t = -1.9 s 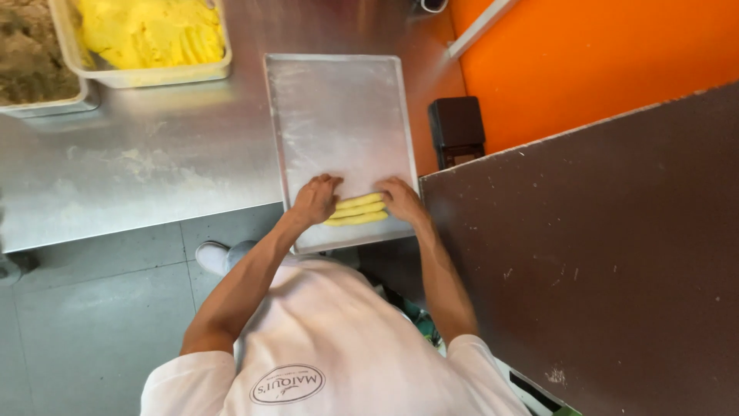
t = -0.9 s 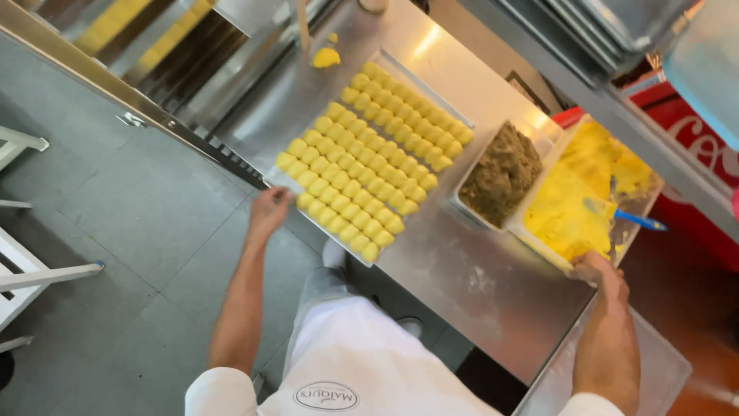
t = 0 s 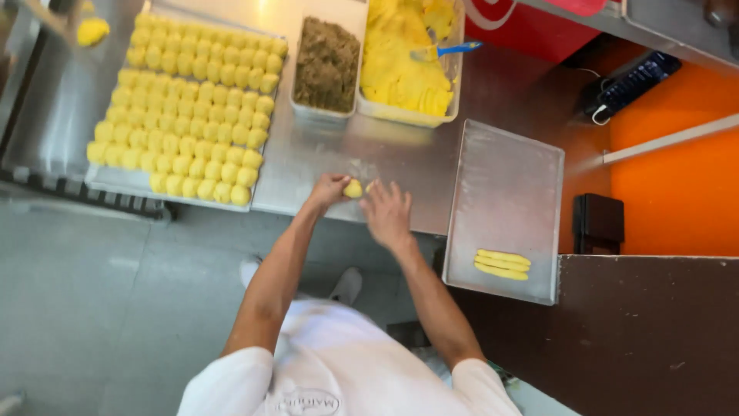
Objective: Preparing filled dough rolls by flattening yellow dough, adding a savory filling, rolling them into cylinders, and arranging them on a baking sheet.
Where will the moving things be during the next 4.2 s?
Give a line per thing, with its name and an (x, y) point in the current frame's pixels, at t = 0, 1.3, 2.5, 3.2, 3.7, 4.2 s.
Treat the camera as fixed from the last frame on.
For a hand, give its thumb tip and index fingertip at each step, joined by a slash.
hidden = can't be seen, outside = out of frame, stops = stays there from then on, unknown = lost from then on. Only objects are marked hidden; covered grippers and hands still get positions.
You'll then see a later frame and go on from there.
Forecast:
yellow dough piece: (352, 188) (382, 190) (343, 186) (357, 186) (346, 185) (379, 191)
left hand: (351, 177)/(351, 176) (380, 195)/(380, 182) (305, 192)/(303, 184) (327, 194)/(323, 183) (276, 202)/(270, 182) (362, 191)/(363, 179)
right hand: (363, 197)/(370, 183) (407, 213)/(413, 199) (317, 210)/(322, 188) (333, 207)/(354, 189) (309, 213)/(317, 191) (383, 225)/(391, 203)

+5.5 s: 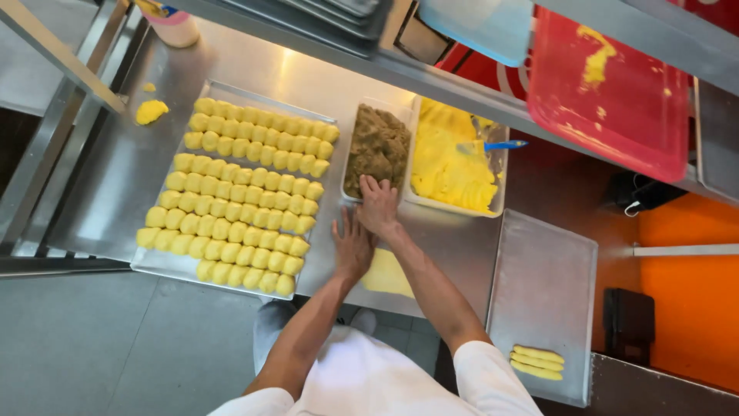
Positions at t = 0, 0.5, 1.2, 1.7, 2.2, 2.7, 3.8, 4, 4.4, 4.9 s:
yellow dough piece: (390, 273) (390, 273) (402, 283) (403, 280) (402, 281) (401, 279) (399, 272) (408, 286) (407, 283) (402, 285)
left hand: (377, 235)/(365, 213) (378, 235)/(366, 213) (302, 331)/(300, 306) (334, 345)/(344, 317) (340, 365)/(346, 337) (328, 318)/(340, 298) (316, 268)/(333, 254) (364, 253)/(367, 241) (374, 262)/(366, 249) (360, 263)/(357, 248)
right hand: (360, 208)/(362, 178) (388, 222)/(380, 199) (392, 287)/(381, 264) (412, 306)/(402, 279) (409, 298)/(413, 274) (414, 301)/(419, 278) (357, 287)/(377, 267) (432, 307)/(465, 279) (419, 313)/(422, 286) (421, 293)/(418, 271)

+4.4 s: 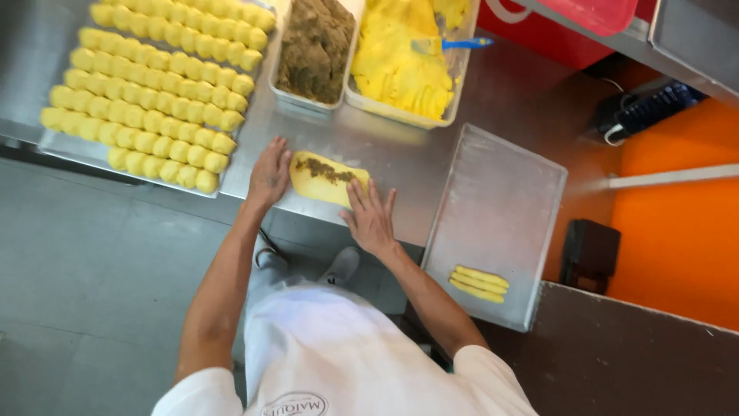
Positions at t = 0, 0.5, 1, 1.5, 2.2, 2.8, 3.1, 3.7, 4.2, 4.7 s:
yellow dough piece: (329, 180) (320, 180) (322, 178) (323, 175) (335, 185) (341, 195) (342, 205) (345, 223) (453, 247) (487, 263)
left hand: (288, 151)/(285, 140) (270, 149)/(272, 135) (304, 137)/(310, 127) (311, 146)/(315, 136) (323, 204)/(308, 175) (328, 219)/(315, 187) (334, 259)/(330, 228) (330, 234)/(326, 207) (429, 245)/(437, 237) (461, 259)/(463, 253)
right hand: (337, 211)/(343, 183) (340, 190)/(337, 165) (282, 191)/(305, 164) (296, 194)/(318, 168) (355, 230)/(360, 207) (349, 212)/(352, 187) (354, 236)/(342, 212) (370, 220)/(357, 200) (464, 252)/(466, 241) (502, 269)/(504, 262)

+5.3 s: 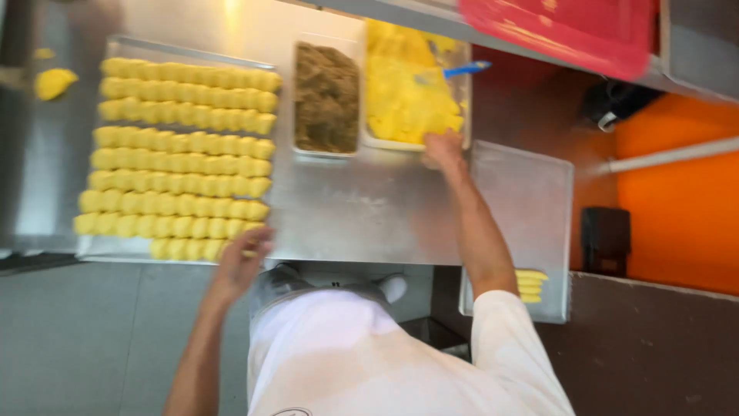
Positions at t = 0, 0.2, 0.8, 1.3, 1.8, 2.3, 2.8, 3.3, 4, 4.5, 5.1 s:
yellow dough piece: (159, 248) (159, 248) (178, 231) (371, 281) (352, 223) (374, 227) (372, 225) (381, 239) (366, 227) (356, 232) (354, 232)
left hand: (265, 242)/(268, 229) (109, 264)/(103, 261) (189, 230)/(167, 223) (370, 286)/(369, 270) (353, 227)/(351, 217) (375, 221)/(373, 214) (360, 215)/(361, 212) (366, 222)/(367, 209) (340, 227)/(345, 220) (303, 245)/(298, 234) (330, 228)/(322, 223)
right hand: (427, 147)/(427, 136) (435, 137)/(437, 134) (453, 136)/(445, 134) (447, 155)/(454, 131) (453, 147)/(453, 145) (466, 215)/(424, 211) (362, 264)/(370, 239) (386, 263)/(390, 239) (339, 249)/(351, 226) (317, 254)/(334, 230) (346, 247)/(365, 228)

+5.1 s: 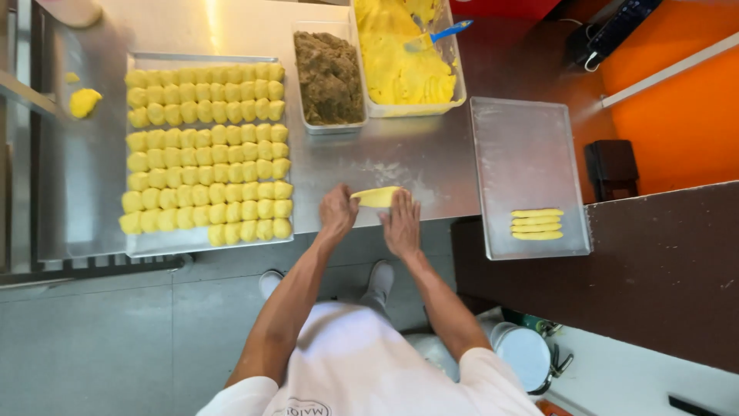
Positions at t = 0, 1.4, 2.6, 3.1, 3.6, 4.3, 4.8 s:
yellow dough piece: (379, 198) (379, 188) (360, 182) (360, 186) (377, 189) (368, 188) (366, 183)
left hand: (355, 199)/(347, 196) (367, 172)/(354, 167) (340, 154)/(324, 133) (300, 182)/(295, 166) (321, 278)/(312, 254) (268, 214)/(283, 193) (251, 192)/(268, 174)
right hand: (374, 212)/(389, 192) (376, 171)/(394, 163) (317, 133)/(309, 122) (375, 180)/(357, 162) (384, 205)/(370, 186) (378, 202)/(389, 181) (379, 192)/(383, 175)

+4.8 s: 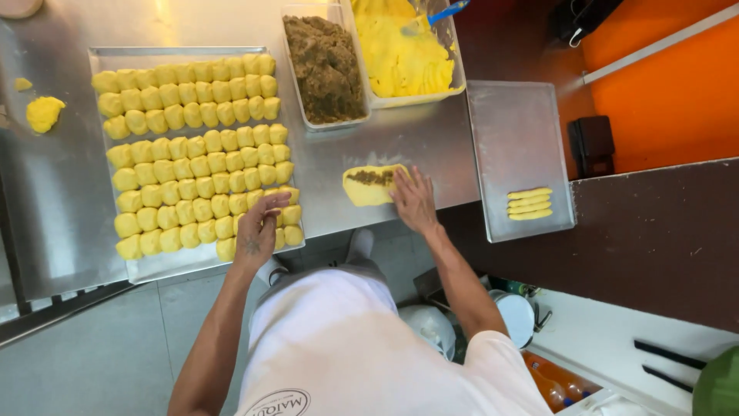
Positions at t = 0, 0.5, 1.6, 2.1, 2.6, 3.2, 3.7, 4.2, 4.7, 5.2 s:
yellow dough piece: (375, 185) (382, 188) (387, 185) (393, 187) (390, 184) (406, 195) (402, 185) (399, 192) (401, 197) (414, 213)
left hand: (271, 214)/(288, 195) (337, 212)/(350, 192) (345, 169)/(346, 157) (370, 169)/(348, 159) (371, 162)/(354, 154) (405, 221)/(381, 203) (397, 189)/(370, 173) (398, 216)/(382, 190) (400, 225)/(388, 197) (411, 237)/(403, 215)
right hand: (390, 194)/(392, 176) (405, 187)/(398, 168) (383, 203)/(396, 180) (414, 219)/(410, 190) (423, 232)/(415, 197) (371, 155)/(374, 117) (463, 163)/(458, 147) (402, 204)/(387, 188) (418, 208)/(401, 189) (434, 208)/(424, 200)

